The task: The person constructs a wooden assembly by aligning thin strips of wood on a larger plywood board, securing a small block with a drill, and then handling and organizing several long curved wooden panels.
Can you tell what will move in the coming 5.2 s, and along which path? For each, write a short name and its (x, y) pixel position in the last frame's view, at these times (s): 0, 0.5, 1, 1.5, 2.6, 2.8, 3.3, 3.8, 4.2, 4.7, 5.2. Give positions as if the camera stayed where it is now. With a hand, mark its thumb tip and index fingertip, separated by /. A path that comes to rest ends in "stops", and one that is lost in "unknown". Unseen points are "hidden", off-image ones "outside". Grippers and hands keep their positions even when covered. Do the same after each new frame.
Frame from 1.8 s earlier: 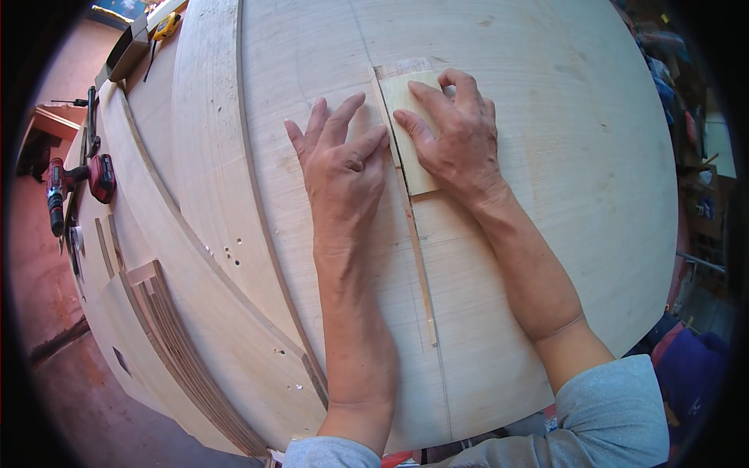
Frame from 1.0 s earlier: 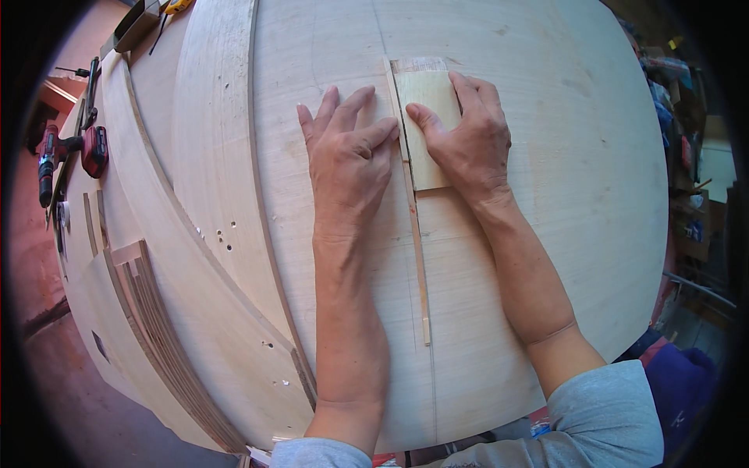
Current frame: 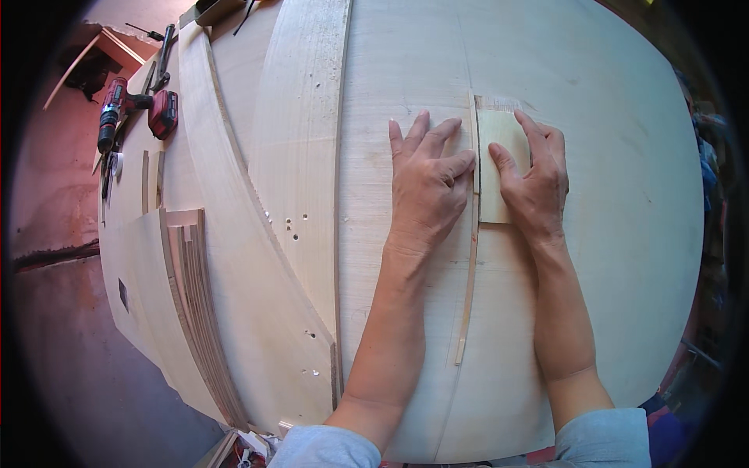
thin wooden strip: (475, 228) (471, 227) (468, 227) (459, 230) (419, 264) (415, 290) (438, 275) (481, 237) (483, 272) (455, 321) (455, 321)
small pale wooden block: (500, 158) (562, 147) (596, 178) (633, 229) (607, 249) (607, 255) (630, 294) (633, 283) (620, 277) (567, 303) outside
left hand: (470, 164)/(479, 153) (470, 165)/(476, 152) (464, 163)/(469, 151) (458, 161)/(453, 148) (414, 285)/(408, 285) (412, 311)/(406, 312) (432, 266)/(420, 264) (459, 223)/(450, 221) (463, 251)/(444, 238) (357, 426)/(346, 426) (277, 356)/(265, 344)
right hand: (496, 151)/(517, 116) (493, 152)/(515, 119) (489, 150)/(512, 118) (494, 142)/(517, 116) (470, 197)/(516, 155) (476, 196)/(519, 158) (510, 235)/(554, 207) (509, 240)/(551, 210) (511, 236)/(551, 203) (516, 220)/(556, 189) (493, 198)/(511, 177)

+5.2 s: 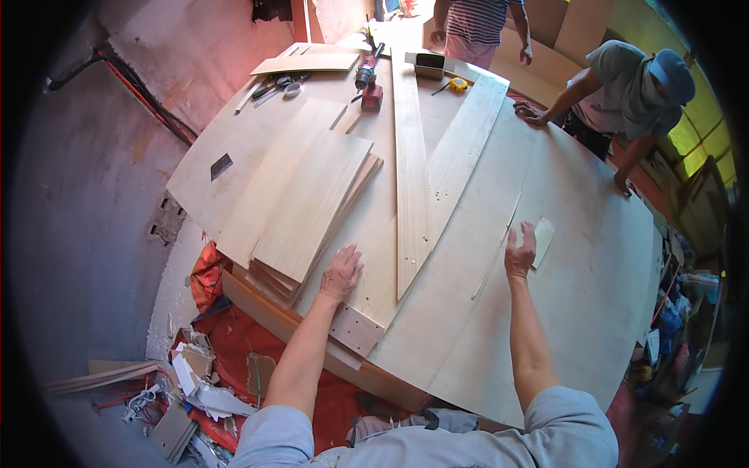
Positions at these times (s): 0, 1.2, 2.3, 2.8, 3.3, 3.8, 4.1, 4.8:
red cordless drill: (369, 87) (385, 218) (433, 327) (420, 311) (417, 303) (408, 301) (392, 298) (483, 219)
left hand: (359, 266)/(358, 254) (371, 282)/(348, 244) (396, 357)/(387, 341) (381, 304)/(363, 294) (379, 300)/(370, 294) (378, 304)/(371, 295) (370, 299)/(367, 291) (369, 304)/(364, 299)
right hand: (514, 230)/(524, 224) (432, 237)/(435, 256) (404, 334)/(416, 326) (393, 317)/(395, 305) (388, 312)/(391, 301) (381, 311)/(384, 304) (368, 307)/(376, 302) (463, 211)/(465, 208)

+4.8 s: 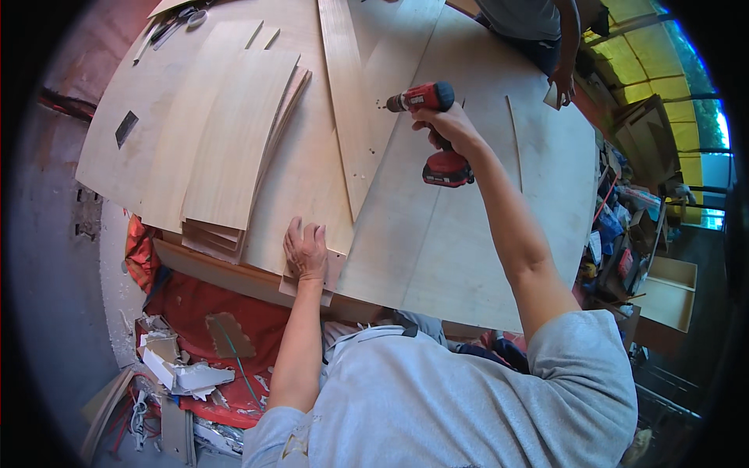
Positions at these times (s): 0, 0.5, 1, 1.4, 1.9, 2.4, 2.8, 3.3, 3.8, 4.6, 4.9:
red cordless drill: (435, 123) (424, 111) (419, 104) (422, 109) (463, 82) (460, 38) (453, 14) (452, 11) (458, 1) (446, 39) (485, 154)
left hand: (321, 229)/(315, 226) (322, 230)/(314, 228) (323, 230)/(314, 227) (324, 229)/(314, 226) (307, 178)/(299, 164) (312, 183)/(306, 164) (315, 190)/(306, 169) (314, 191)/(304, 171) (314, 193)/(304, 172) (309, 185)/(301, 166) (307, 180)/(302, 161)
right hand: (418, 116)/(417, 113) (409, 109)/(409, 108) (397, 100)/(402, 99) (403, 107)/(405, 104) (436, 82)/(437, 82) (446, 38)/(447, 39) (442, 7)/(444, 11) (440, 3)/(443, 7) outside (427, 34)/(432, 35) (442, 172)/(461, 155)

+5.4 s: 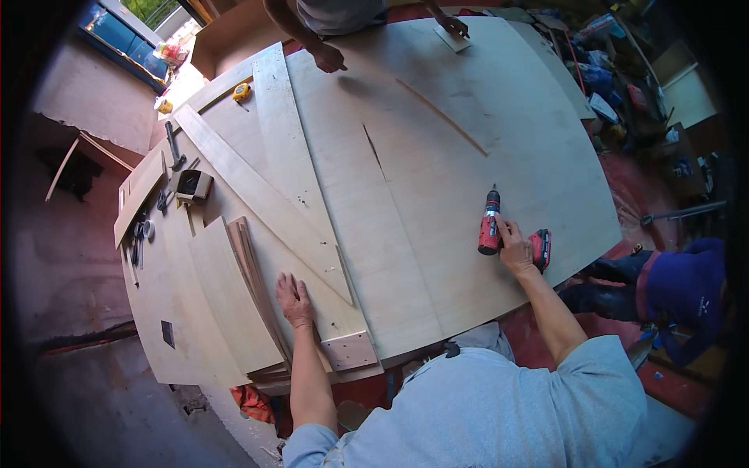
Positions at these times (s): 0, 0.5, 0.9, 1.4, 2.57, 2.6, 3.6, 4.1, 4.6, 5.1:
thin wooden strip: (445, 116) (446, 116) (414, 150) (376, 160) (383, 182) (383, 183) (383, 198) stops
triangular wooden fence frame: (290, 185) (290, 185) (290, 185) (290, 185) (287, 188) (288, 187) (301, 211) (307, 190) (329, 181) (341, 169)
left hand: (301, 283)/(289, 274) (309, 281)/(286, 278) (307, 282)/(284, 280) (316, 279)/(289, 275) (303, 255)/(283, 252) (303, 251)/(281, 248) (337, 365)/(344, 374) (355, 360)/(360, 360) (385, 356)/(380, 359) (400, 348)/(386, 354)
right hand: (505, 243)/(499, 210) (475, 161)/(480, 152) (421, 174)/(422, 174) (383, 195)/(382, 198) (392, 207)/(395, 208) (392, 208)/(395, 210) (388, 214)/(399, 213) (364, 289)/(367, 285) (391, 286)/(391, 281) (394, 305)/(395, 297)

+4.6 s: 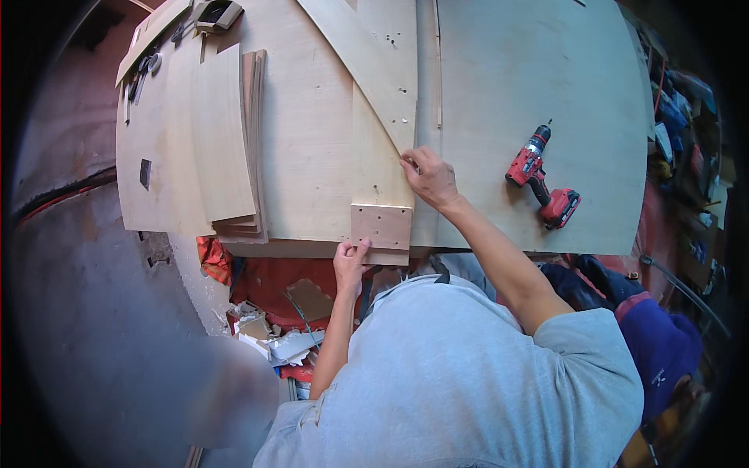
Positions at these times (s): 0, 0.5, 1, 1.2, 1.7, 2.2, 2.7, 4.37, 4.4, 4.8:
triangular wooden fence frame: (382, 29) (400, 24) (406, 31) stops
left hand: (367, 240)/(360, 242) (386, 237)/(368, 239) (393, 238)/(371, 235) (394, 237)/(373, 237) (393, 238)/(373, 238) (394, 240)/(372, 236) (392, 245)/(364, 227) (371, 229)/(359, 222) (367, 222)/(355, 218) (385, 190)/(374, 183)
right hand: (405, 164)/(406, 159) (400, 187)/(404, 179) (399, 187)/(402, 183) (401, 188)/(403, 186) (400, 190)/(403, 186) (402, 156)/(400, 150) (448, 85)/(448, 82) (448, 72)/(448, 69) (446, 69)/(446, 65) (546, 175)/(555, 161)

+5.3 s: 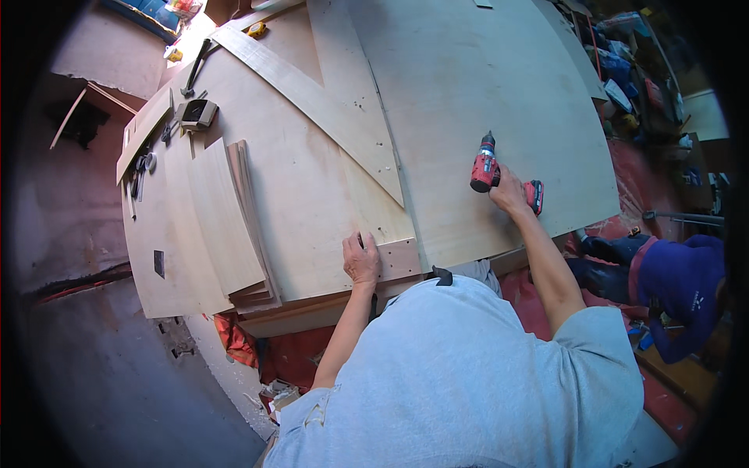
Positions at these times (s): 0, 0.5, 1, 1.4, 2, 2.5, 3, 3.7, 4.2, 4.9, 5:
red cordless drill: (497, 178) (448, 147) (395, 95) (390, 98) (388, 95) (367, 86) (372, 84) (412, 217) (410, 220) (405, 217) (404, 217)
left hand: (369, 236)/(359, 232) (358, 202)/(344, 199) (370, 181)/(347, 166) unknown
right hand: (496, 184)/(499, 164) (440, 156)/(440, 149) (393, 105)/(394, 100) (391, 107)/(392, 101) (390, 105)/(391, 99) (374, 92)/(373, 88) (381, 95)/(378, 89) (419, 229)/(411, 216) (418, 228)/(413, 217) (420, 221)/(414, 208) (419, 221)/(410, 206)

